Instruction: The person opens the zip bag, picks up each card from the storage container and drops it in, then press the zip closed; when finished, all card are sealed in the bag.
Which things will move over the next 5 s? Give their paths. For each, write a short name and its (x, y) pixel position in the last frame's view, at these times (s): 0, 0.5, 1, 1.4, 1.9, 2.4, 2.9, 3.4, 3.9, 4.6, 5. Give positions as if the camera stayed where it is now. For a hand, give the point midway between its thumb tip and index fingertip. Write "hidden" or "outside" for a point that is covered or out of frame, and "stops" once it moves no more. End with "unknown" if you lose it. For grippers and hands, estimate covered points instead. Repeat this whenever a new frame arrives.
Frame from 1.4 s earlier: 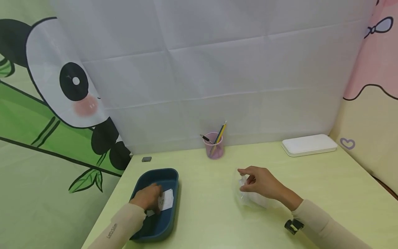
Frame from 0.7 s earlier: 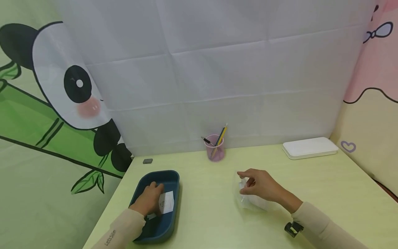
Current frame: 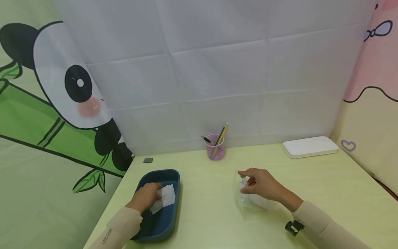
white card with small drawing: (165, 196) (158, 188) (181, 183) (207, 182) (223, 184) (233, 190) (238, 191) hidden hidden hidden hidden
left hand: (156, 194) (151, 181) (175, 172) (201, 172) (216, 175) (224, 177) (224, 179) (228, 189) (206, 181) (162, 192) (159, 202)

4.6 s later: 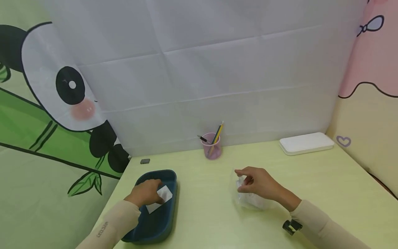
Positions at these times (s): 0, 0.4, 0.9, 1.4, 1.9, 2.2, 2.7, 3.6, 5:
plain white card: (160, 199) (162, 196) (163, 197) (163, 197) (161, 194) (157, 190) (169, 175) (213, 179) (239, 182)
left hand: (158, 192) (156, 202) (156, 200) (156, 199) (152, 197) (148, 193) (159, 178) (203, 180) (220, 190)

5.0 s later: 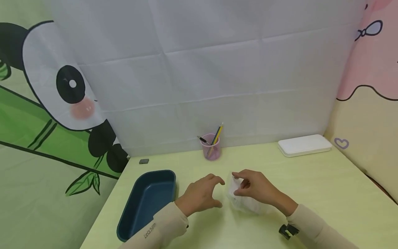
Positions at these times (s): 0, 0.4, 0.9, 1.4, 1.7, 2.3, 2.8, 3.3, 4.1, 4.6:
clear plastic zip bag: (245, 198) (242, 197) (227, 190) (225, 192) (223, 191) (225, 189) (224, 195) (225, 198) (237, 218) (234, 208)
left hand: (218, 195) (216, 190) (214, 179) (211, 181) (217, 178) (218, 179) (217, 181) (210, 189) (216, 201) (217, 209)
right hand: (227, 183) (224, 182) (224, 185) (225, 175) (221, 173) (223, 173) (221, 177) (233, 189) (235, 189) (235, 207)

